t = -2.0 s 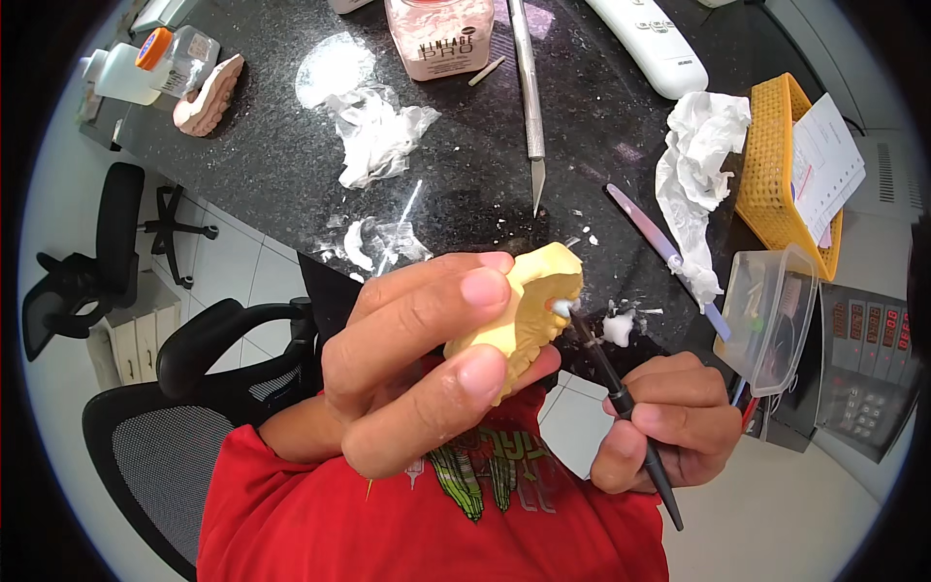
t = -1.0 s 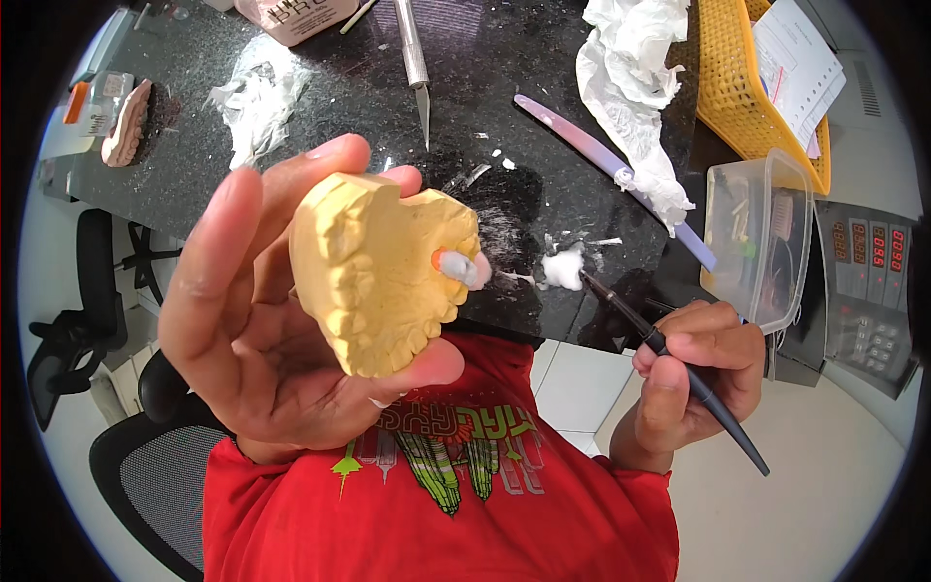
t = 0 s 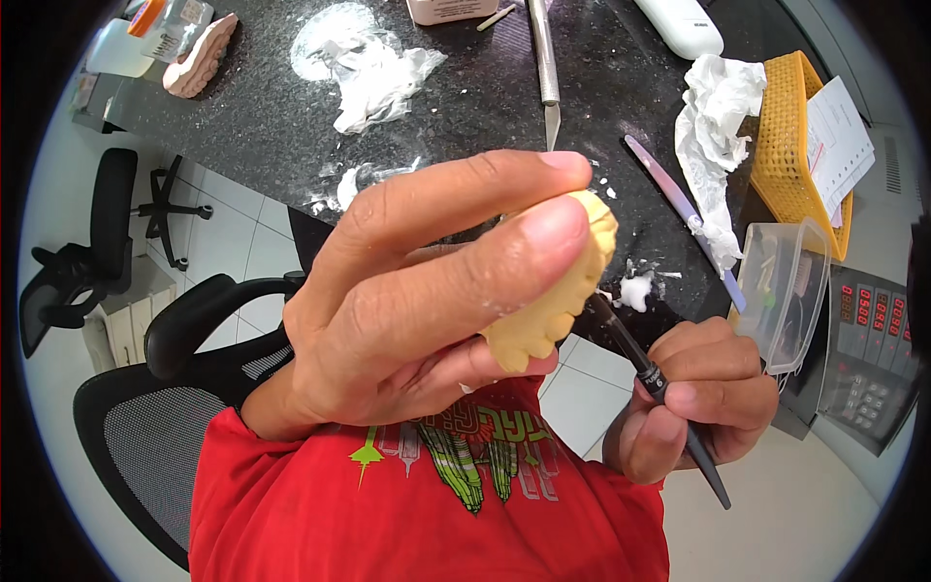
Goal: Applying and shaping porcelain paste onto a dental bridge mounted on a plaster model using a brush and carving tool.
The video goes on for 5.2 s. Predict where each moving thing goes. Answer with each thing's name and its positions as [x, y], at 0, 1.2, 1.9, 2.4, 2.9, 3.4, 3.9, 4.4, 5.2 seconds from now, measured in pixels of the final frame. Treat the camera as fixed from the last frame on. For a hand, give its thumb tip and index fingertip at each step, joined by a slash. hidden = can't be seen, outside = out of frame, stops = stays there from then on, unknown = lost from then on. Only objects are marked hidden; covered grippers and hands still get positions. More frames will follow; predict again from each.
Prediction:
yellow plaster dental model with bridge: [560, 295] [565, 306] [565, 297] [537, 292] [554, 236] [549, 235] [543, 253] [537, 250] [534, 252]
black-handled brush: [662, 393] [656, 394] [655, 393] [717, 389] [700, 389] [705, 391] [642, 392] [635, 390] [646, 392]
left hand: [539, 380]/[553, 204] [548, 379]/[578, 243] [548, 368]/[587, 285] [532, 397]/[553, 236] [535, 406]/[498, 80] [549, 397]/[526, 101] [559, 370]/[546, 141] [559, 371]/[542, 141] [559, 397]/[512, 138]
right hand: [633, 404]/[684, 384] [635, 390]/[673, 376] [626, 387]/[662, 383] [702, 392]/[724, 359] [694, 378]/[704, 362] [693, 393]/[720, 372] [614, 397]/[661, 395] [609, 394]/[654, 391] [623, 403]/[662, 397]

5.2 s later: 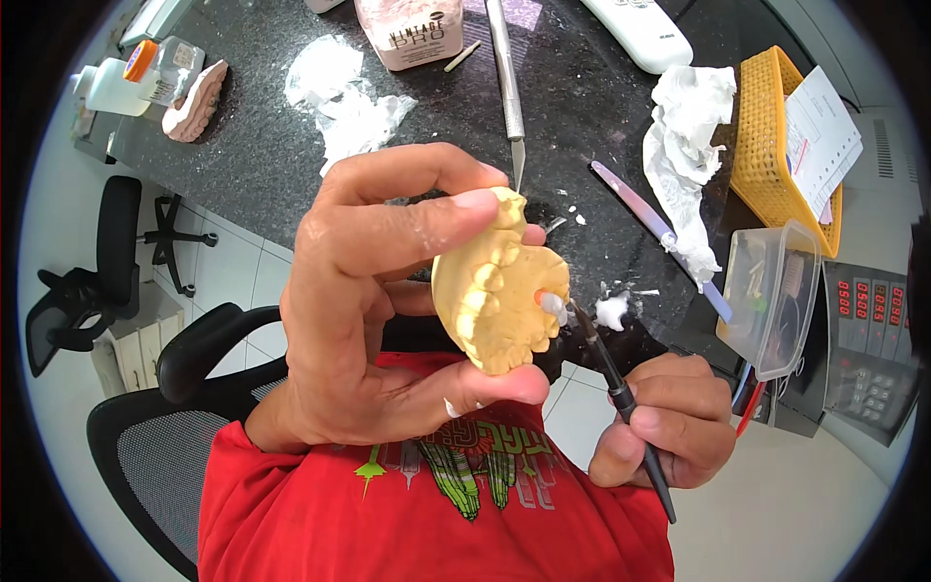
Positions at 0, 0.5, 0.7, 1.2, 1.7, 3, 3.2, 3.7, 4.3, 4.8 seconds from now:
yellow plaster dental model with bridge: [499, 287] [502, 289] [503, 288] [508, 296] [535, 265] [541, 306] [542, 310] [543, 316] [536, 326] [546, 313]
black-handled brush: [627, 407] [620, 412] [619, 412] [732, 395] [702, 391] [648, 406] [646, 407] [646, 411] [642, 417] [637, 413]
left hand: [536, 416]/[470, 185] [534, 418]/[467, 187] [534, 419]/[467, 187] [521, 391]/[495, 215] [588, 380]/[467, 99] [523, 412]/[577, 203] [524, 405]/[572, 201] [539, 417]/[582, 211] [592, 447]/[599, 192] [542, 408]/[586, 215]
right hand: [605, 419]/[642, 412] [596, 422]/[630, 414] [597, 424]/[630, 417] [683, 428]/[717, 392] [689, 384]/[706, 367] [625, 417]/[661, 387] [624, 418]/[663, 388] [619, 417]/[660, 391] [613, 408]/[647, 395] [608, 404]/[640, 392]

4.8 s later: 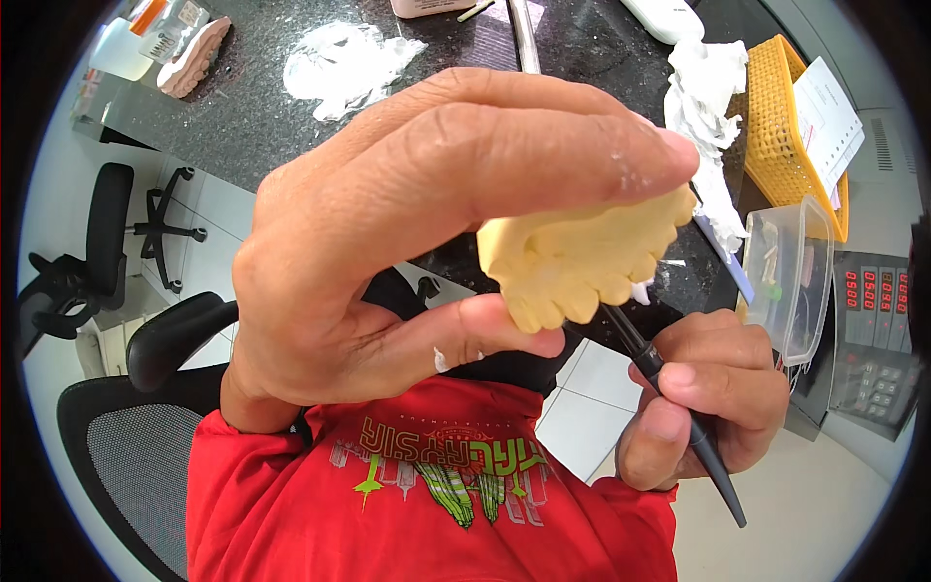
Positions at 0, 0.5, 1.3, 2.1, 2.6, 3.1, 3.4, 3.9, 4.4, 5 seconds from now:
yellow plaster dental model with bridge: [582, 255] [576, 265] [536, 235] [565, 217] [545, 295] [556, 245] [560, 220] [552, 233] [550, 236] [546, 242]
black-handled brush: [675, 399] [680, 403] [738, 360] [725, 377] [698, 382] [682, 389] stops
left hand: [571, 391]/[630, 126] [554, 392]/[611, 153] [552, 373]/[574, 108] [534, 361]/[581, 86] [581, 327]/[665, 197] [579, 300]/[680, 193] [578, 299]/[710, 210] [583, 305]/[686, 233] [599, 301]/[696, 226] [583, 307]/[689, 231]
right hand: [638, 391]/[679, 371] [639, 386]/[681, 367] [718, 384]/[740, 339] [721, 368]/[726, 352] [660, 403]/[705, 381] [656, 391]/[702, 371] [660, 390]/[705, 370] [651, 391]/[699, 370] [646, 394]/[696, 370] [655, 394]/[700, 371]

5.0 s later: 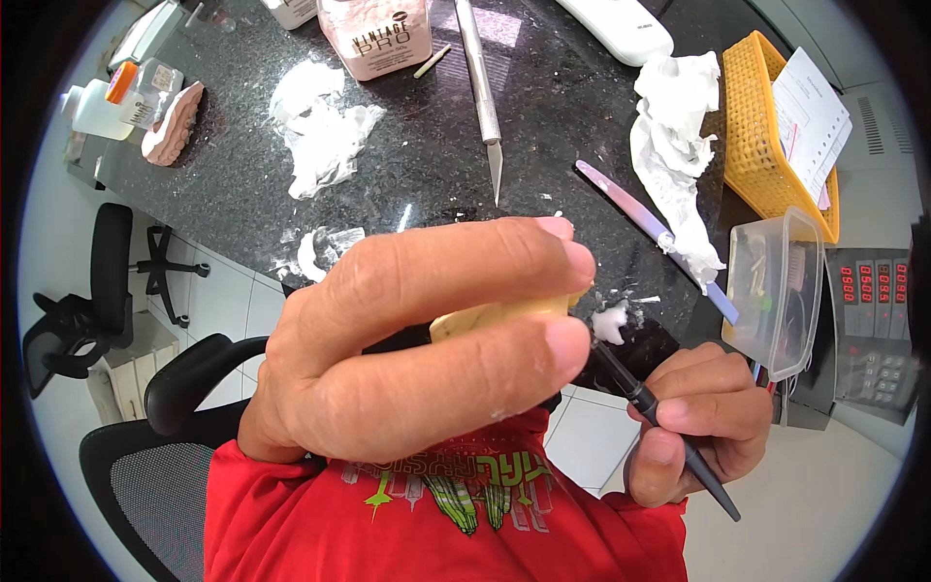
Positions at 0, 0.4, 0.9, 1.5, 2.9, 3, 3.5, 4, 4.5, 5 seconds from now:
yellow plaster dental model with bridge: [505, 313] [504, 324] [507, 328] [520, 325] [500, 308] [504, 290] [498, 268] [504, 269] [508, 281] [517, 278]
black-handled brush: [662, 419] [659, 415] [657, 422] [656, 418] [732, 403] [740, 387] [704, 412] [695, 413] [670, 416] [645, 417]
left hand: [552, 356]/[622, 315] [548, 350]/[613, 325] [538, 348]/[601, 339] [528, 372]/[531, 272] [533, 402]/[490, 205] [533, 391]/[468, 152] [537, 383]/[446, 134] [552, 362]/[452, 122] [548, 379]/[467, 159] [548, 379]/[489, 172]
right hand: [632, 423]/[671, 403] [629, 420]/[668, 403] [620, 423]/[665, 407] [632, 437]/[678, 418] [699, 445]/[739, 396] [717, 428]/[742, 385] [691, 404]/[717, 388] [673, 399]/[701, 390] [643, 435]/[678, 425] [616, 430]/[664, 420]

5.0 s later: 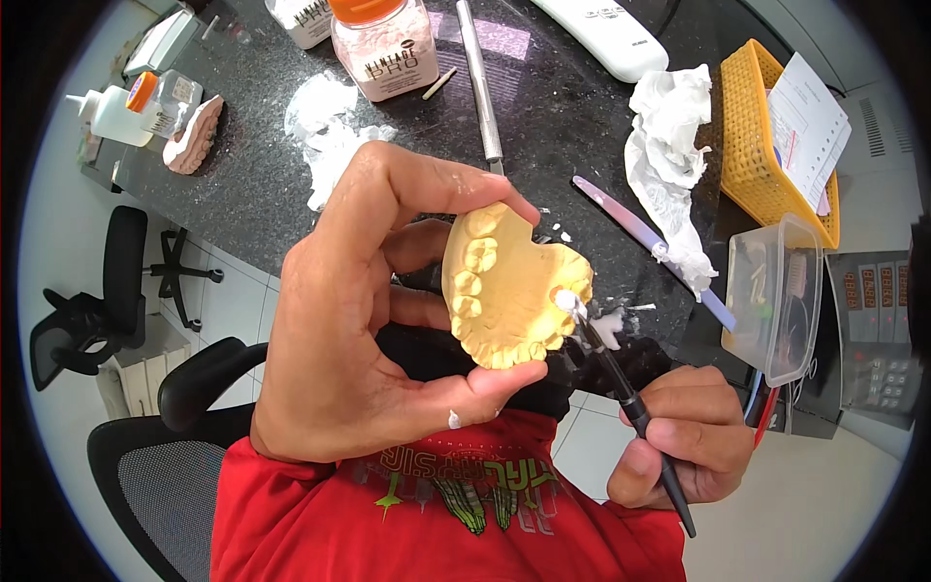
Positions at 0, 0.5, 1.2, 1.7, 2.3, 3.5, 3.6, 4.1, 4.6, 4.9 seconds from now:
black-handled brush: [640, 420] [639, 419] [640, 420] [635, 422] [640, 422] [699, 415] [698, 414] [683, 423] [645, 425] [645, 423]
right hand: [613, 433]/[658, 423] [612, 434]/[656, 422] [611, 433]/[658, 424] [609, 434]/[651, 424] [613, 434]/[656, 421] [681, 402]/[706, 394] [677, 401]/[703, 393] [650, 447]/[697, 433] [624, 441]/[666, 431] [623, 439]/[664, 430]

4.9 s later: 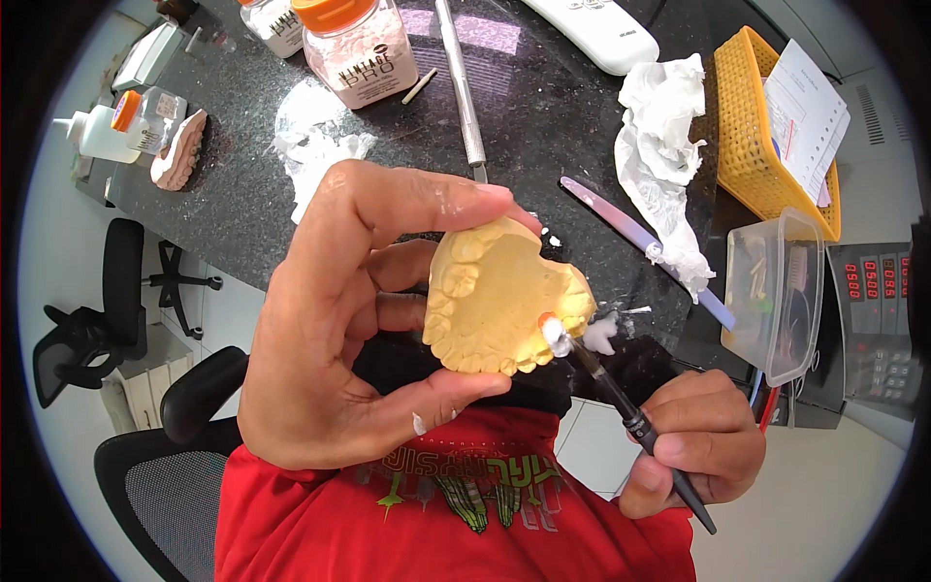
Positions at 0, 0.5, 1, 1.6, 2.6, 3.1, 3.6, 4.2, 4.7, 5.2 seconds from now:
black-handled brush: [643, 431] [645, 435] [640, 437] [637, 436] [694, 420] [690, 421] [666, 431] [646, 435] stops
left hand: [535, 416]/[472, 194] [531, 419]/[477, 199] [534, 420]/[479, 198] [533, 419]/[479, 199] [527, 403]/[461, 193] [537, 387]/[459, 165] [526, 390]/[476, 196] [533, 392]/[484, 196] stops
right hand: [621, 447]/[662, 439] [621, 446]/[662, 438] [624, 452]/[663, 440] [614, 456]/[657, 444] [669, 423]/[692, 401] [671, 417]/[698, 400] [638, 448]/[677, 443] [626, 446]/[668, 440] stops

